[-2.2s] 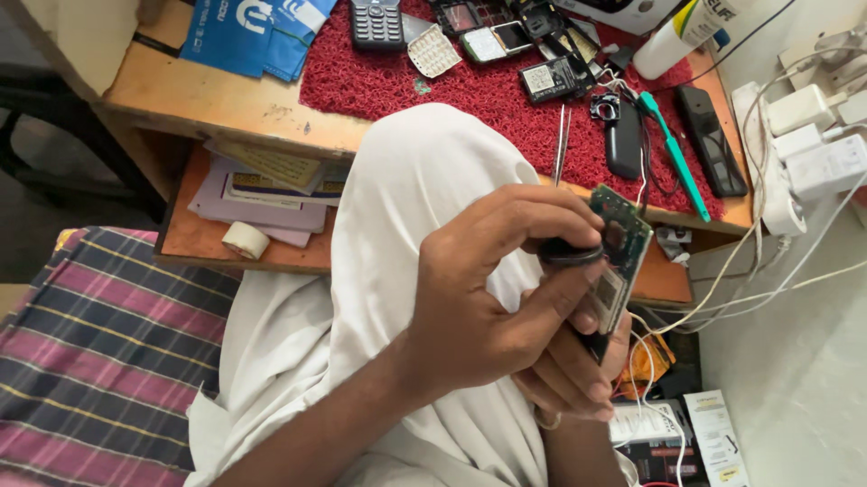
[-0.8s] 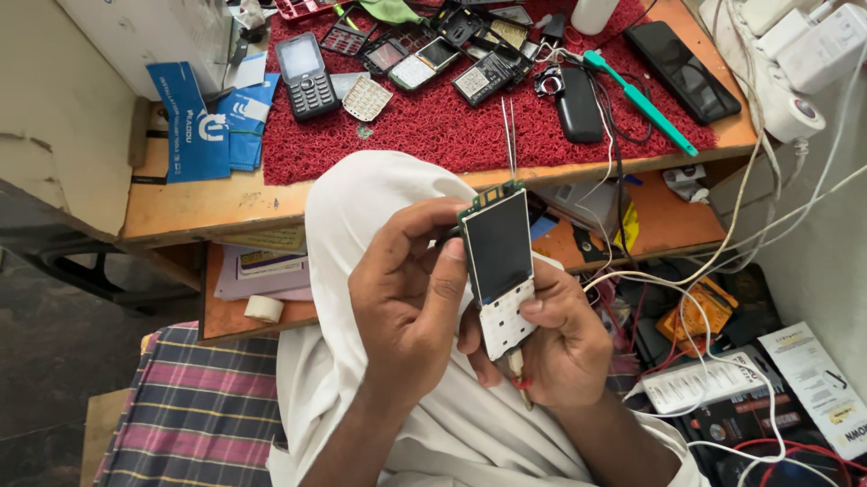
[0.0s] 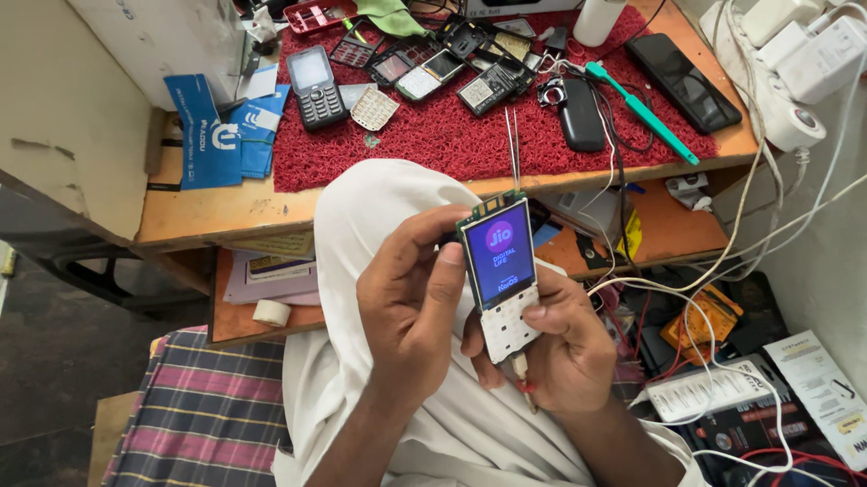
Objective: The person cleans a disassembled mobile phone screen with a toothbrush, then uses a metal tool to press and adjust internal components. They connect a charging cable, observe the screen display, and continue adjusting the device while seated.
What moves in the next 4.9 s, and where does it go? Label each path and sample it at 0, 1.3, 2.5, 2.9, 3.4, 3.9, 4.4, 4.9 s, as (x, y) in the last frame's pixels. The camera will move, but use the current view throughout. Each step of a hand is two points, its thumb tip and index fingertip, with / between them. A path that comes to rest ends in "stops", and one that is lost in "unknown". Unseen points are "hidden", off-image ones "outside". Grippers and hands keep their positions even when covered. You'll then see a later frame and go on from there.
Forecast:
phone circuit board with screen: (503, 277) (494, 249) (494, 246) (494, 247) (493, 246) (491, 245) (490, 245) (480, 262)
white charging cable with red protector: (526, 384) (586, 277) (517, 357) (515, 357) (515, 355) (514, 354) (512, 356) (519, 353)
left hand: (454, 251)/(460, 216) (497, 265)/(440, 194) (509, 271)/(447, 190) (507, 271)/(444, 193) (507, 270)/(445, 191) (507, 270)/(448, 192) (501, 272)/(445, 195) (481, 292)/(437, 193)
right hand: (546, 309)/(487, 286) (508, 302)/(524, 225) (524, 301)/(526, 230) (520, 300)/(523, 230) (522, 299)/(524, 229) (520, 300)/(522, 229) (516, 302)/(518, 231) (518, 269)/(523, 224)

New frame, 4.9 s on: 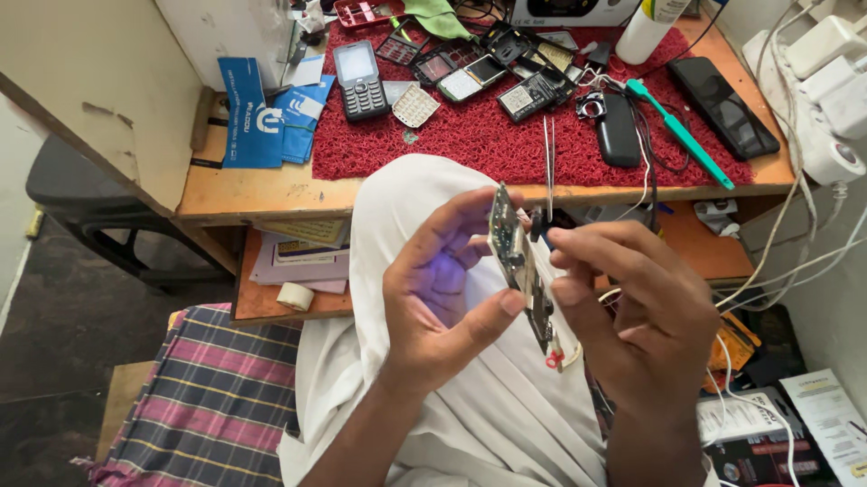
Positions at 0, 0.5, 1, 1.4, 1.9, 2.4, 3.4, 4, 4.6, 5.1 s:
phone circuit board with screen: (522, 268) (523, 268) (526, 269) (527, 270) (532, 253) stops
white charging cable with red protector: (555, 360) (557, 361) (555, 358) (556, 358) (543, 350) (532, 355) stops
left hand: (521, 297)/(484, 197) (526, 305)/(493, 205) (532, 304)/(494, 205) (534, 301)/(495, 204) (550, 280)/(498, 196) stops
right hand: (558, 278)/(568, 234) (533, 281)/(537, 245) (554, 295)/(577, 262) (556, 284)/(586, 238) (573, 253)/(573, 217) (583, 249)/(572, 232) stops

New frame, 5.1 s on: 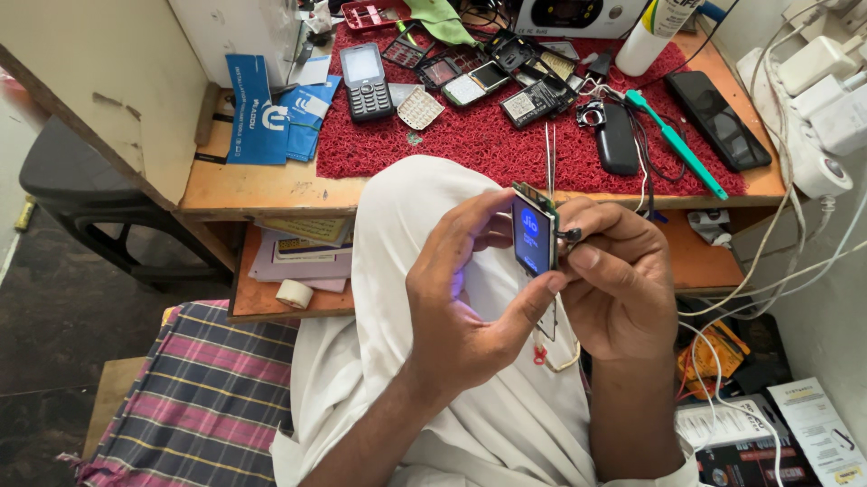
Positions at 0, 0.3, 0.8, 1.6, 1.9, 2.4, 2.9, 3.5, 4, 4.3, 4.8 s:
phone circuit board with screen: (539, 252) (531, 255) (522, 253) (513, 258) (512, 255) (511, 252) (520, 254) (516, 245) stops
black phone battery with white label: (528, 104) (528, 104) (536, 102) (611, 185) (559, 224) (596, 232) (626, 256) (541, 259) stops
white charging cable with red protector: (540, 356) (545, 346) (554, 334) (542, 342) stops
left hand: (558, 278)/(504, 196) (543, 277)/(496, 195) (529, 278)/(481, 190) (517, 277)/(472, 195) (517, 277)/(474, 197) (521, 278)/(477, 197) (531, 278)/(484, 199) (528, 275)/(484, 199) (528, 272)/(486, 198) stops
right hand: (586, 252)/(575, 240) (567, 263)/(565, 234) (535, 115)/(556, 80) (638, 174)/(631, 144) (604, 198)/(583, 150) (669, 233)/(638, 193) (663, 253)/(636, 213) (567, 258)/(528, 220) (559, 246)/(530, 215) (553, 243)/(526, 213) (549, 243)/(524, 211)

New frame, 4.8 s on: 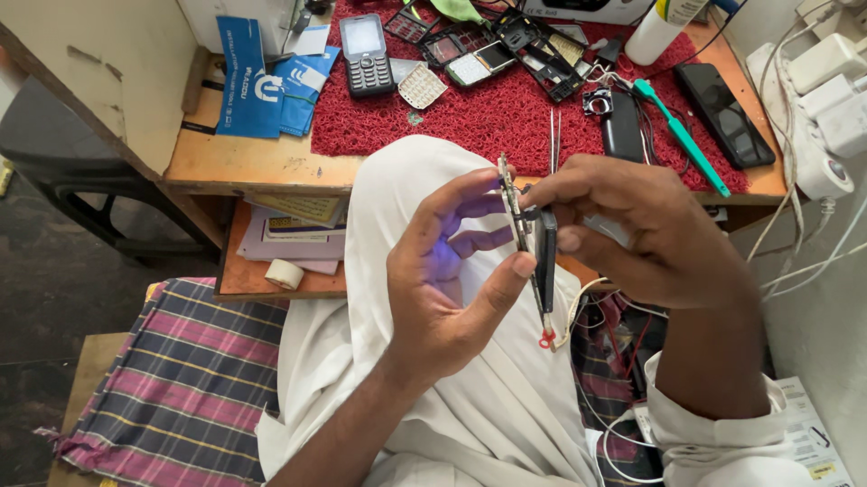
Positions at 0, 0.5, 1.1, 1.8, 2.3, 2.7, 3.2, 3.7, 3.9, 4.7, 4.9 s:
phone circuit board with screen: (520, 238) (523, 239) (522, 240) (521, 245) (520, 245) (522, 244) (516, 242) (521, 254) (516, 246) (499, 223) (509, 236)
black phone battery with white label: (545, 258) (540, 261) (539, 269) (537, 277) (537, 276) (538, 278) (530, 273) (534, 284) (529, 285) (506, 235) (517, 259)
white charging cable with red protector: (547, 338) (546, 347) (542, 357) (536, 379) (537, 381) (538, 385) (533, 382) (527, 410) (522, 412) (574, 405) (590, 402)
left hand: (530, 262)/(488, 184) (532, 261)/(489, 183) (530, 256)/(491, 180) (522, 260)/(492, 207) (519, 258)/(493, 215) (520, 258)/(493, 213) (511, 251)/(499, 216) (512, 251)/(505, 225) (504, 243)/(504, 225) (493, 240)/(493, 222) (504, 243)/(502, 227)
right hand: (556, 236)/(531, 202) (547, 237)/(531, 193) (556, 298)/(544, 200) (542, 337)/(549, 209) (542, 336)/(543, 205) (543, 337)/(549, 227) (534, 340)/(543, 264) (521, 350)/(535, 255) (526, 343)/(537, 251) (506, 237)/(505, 196) (522, 287)/(508, 239)

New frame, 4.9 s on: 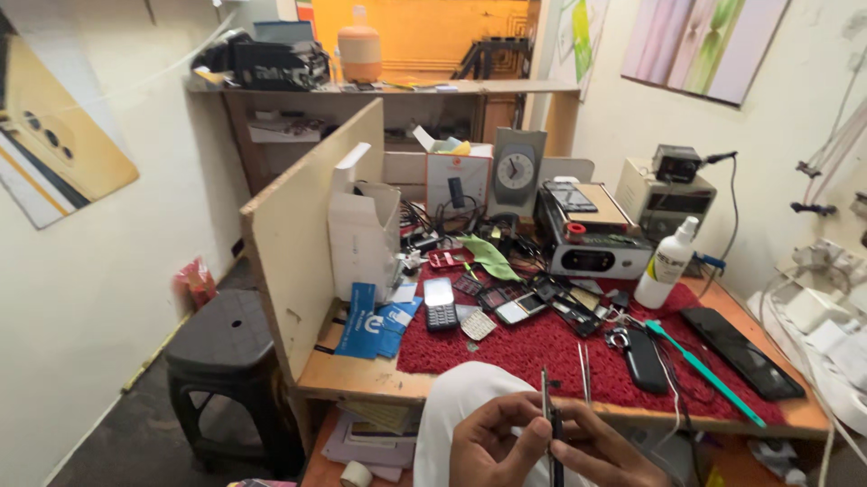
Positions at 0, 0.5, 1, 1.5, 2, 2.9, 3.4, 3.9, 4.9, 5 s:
phone circuit board with screen: (547, 422) (585, 419) (588, 416) (598, 419) (596, 432) (582, 428) (582, 430) (576, 431) (565, 432) (565, 433)
black phone battery with white label: (557, 444) hidden hidden hidden hidden hidden hidden (586, 423) (585, 442) (584, 443)
left hand: (542, 424)/(541, 414) (554, 416)/(554, 395) (554, 416)/(539, 378) (565, 424)/(536, 371) (584, 433)/(536, 361) (593, 444)/(530, 359) (595, 446)/(535, 358) (586, 446)/(534, 362) (571, 451)/(538, 359) (570, 450)/(538, 360)
right hand: (564, 469)/(548, 426) (639, 468)/(601, 404) (653, 456)/(599, 399) (676, 440)/(614, 401) (686, 478)/(614, 419) (644, 460)/(564, 396) (638, 467)/(583, 399) (630, 474)/(580, 412) (614, 486)/(575, 421) outside/(575, 420)

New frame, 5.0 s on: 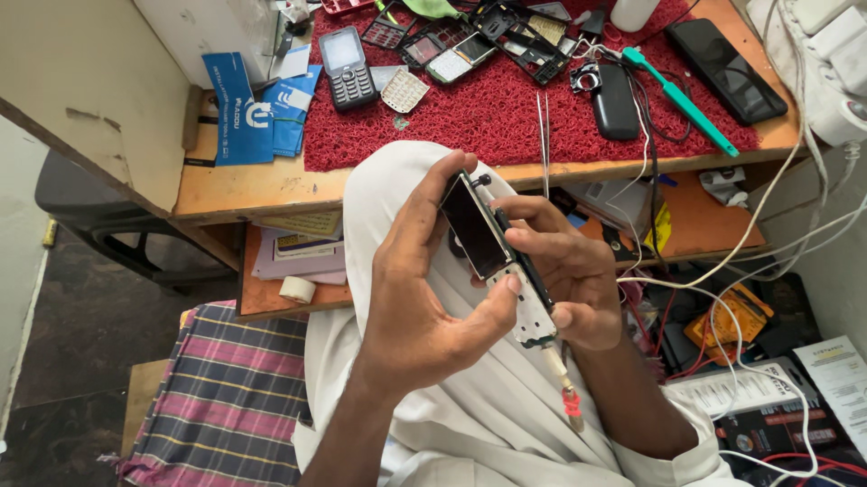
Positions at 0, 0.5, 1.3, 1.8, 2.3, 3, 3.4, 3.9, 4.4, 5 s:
black phone battery with white label: (527, 262) (524, 263) (520, 263) (514, 267) stops
white charging cable with red protector: (572, 402) (572, 399) (565, 397) (556, 403) (553, 402) stops
right hand: (561, 315)/(516, 233) (562, 314)/(513, 235) (554, 312)/(508, 235) (549, 319)/(502, 240) (545, 321)/(496, 244) stops

